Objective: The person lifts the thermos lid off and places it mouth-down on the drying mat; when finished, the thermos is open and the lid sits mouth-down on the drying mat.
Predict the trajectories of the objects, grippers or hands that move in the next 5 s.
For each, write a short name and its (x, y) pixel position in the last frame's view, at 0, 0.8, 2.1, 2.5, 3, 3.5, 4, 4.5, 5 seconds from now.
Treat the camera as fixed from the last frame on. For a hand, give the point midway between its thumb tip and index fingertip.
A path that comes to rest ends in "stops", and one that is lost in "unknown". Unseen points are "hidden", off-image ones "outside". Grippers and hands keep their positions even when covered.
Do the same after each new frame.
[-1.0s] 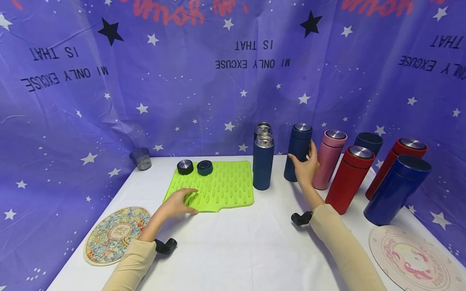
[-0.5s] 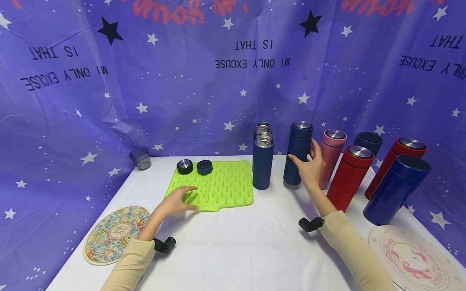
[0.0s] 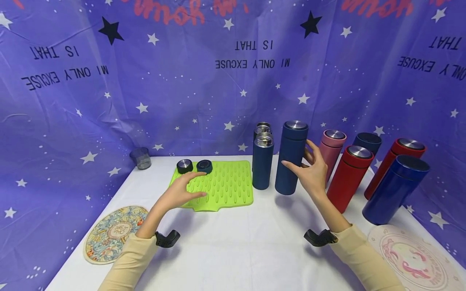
navy blue thermos body: (291, 164) (273, 182) (274, 198) (275, 200) (274, 194) (273, 197) (274, 192) (276, 200) (277, 191)
navy lid with steel top: (296, 129) (258, 152) (236, 191) (236, 193) (234, 184) (235, 188) (235, 182) (237, 190) (236, 181)
left hand: (204, 184) (230, 166) (239, 195) (239, 198) (237, 188) (239, 191) (237, 184) (240, 193) (238, 183)
right hand: (295, 150) (270, 173) (260, 197) (260, 200) (258, 197) (260, 198) (259, 195) (262, 198) (261, 194)

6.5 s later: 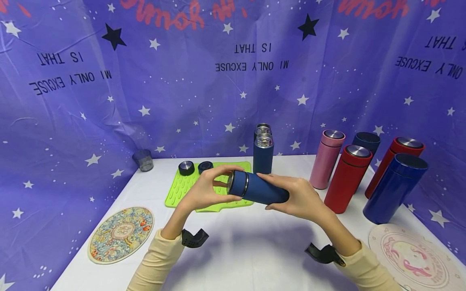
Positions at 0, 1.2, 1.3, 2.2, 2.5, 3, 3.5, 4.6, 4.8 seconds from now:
navy blue thermos body: (275, 192) (277, 189) (278, 189) (272, 189) (265, 188) (267, 182) (266, 179) stops
navy lid with steel top: (237, 184) (235, 179) (235, 179) (217, 165) (220, 163) (222, 164) (225, 167) stops
left hand: (239, 185) (237, 181) (236, 180) (218, 166) (220, 164) (224, 165) (226, 166) (220, 173) (213, 180)
right hand: (262, 194) (263, 192) (264, 192) (263, 184) (262, 181) (265, 174) (265, 171) stops

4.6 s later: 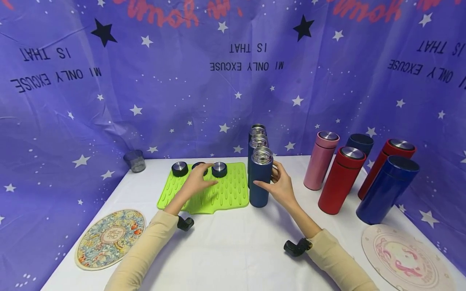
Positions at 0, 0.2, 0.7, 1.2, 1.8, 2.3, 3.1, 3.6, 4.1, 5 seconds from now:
red thermos body: (340, 185) (340, 185) (340, 185) (340, 185) (340, 185) (340, 185) (339, 186) (314, 197) (284, 202) (270, 207)
red lid with steel top: (352, 157) (352, 157) (352, 157) (352, 157) (352, 157) (352, 157) (350, 157) (320, 162) (276, 168) (239, 191)
left hand: (214, 174) (207, 181) (193, 197) (192, 202) (192, 202) (192, 203) (195, 199) (215, 191) (239, 182) (244, 194)
right hand: (261, 172) (261, 171) (264, 175) (288, 181) (346, 179) (352, 175) (343, 177) (319, 184) (283, 190) (257, 203)

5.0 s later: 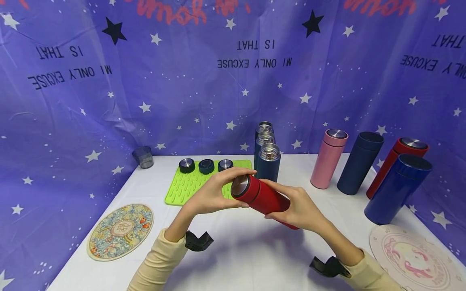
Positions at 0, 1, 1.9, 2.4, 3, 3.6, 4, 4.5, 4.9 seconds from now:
red thermos body: (276, 205) (284, 193) (284, 193) (281, 199) (282, 201) (287, 193) (282, 202) (287, 193) (283, 198)

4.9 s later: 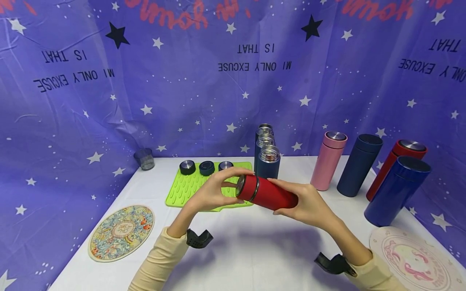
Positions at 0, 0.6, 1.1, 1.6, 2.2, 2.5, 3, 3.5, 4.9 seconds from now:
red thermos body: (282, 199) (284, 188) (293, 185) (304, 169) (300, 158) (296, 156) (288, 152) stops
red lid with steel top: (246, 188) (238, 175) (230, 169) (229, 166) (242, 167) stops
left hand: (247, 189) (239, 176) (229, 171) (231, 167) (243, 167) (244, 167) (246, 171) (246, 170) (223, 193)
right hand: (271, 199) (277, 189) (289, 181) (305, 158) (301, 148) (297, 146) (289, 143) (288, 145) (304, 160)

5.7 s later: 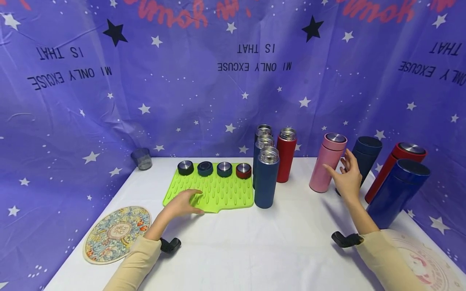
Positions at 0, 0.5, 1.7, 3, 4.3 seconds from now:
pink thermos with lid: (328, 162) (327, 162) (314, 179) (265, 200) (266, 194)
right hand: (336, 156) (332, 156) (319, 172) (266, 201) (269, 198)

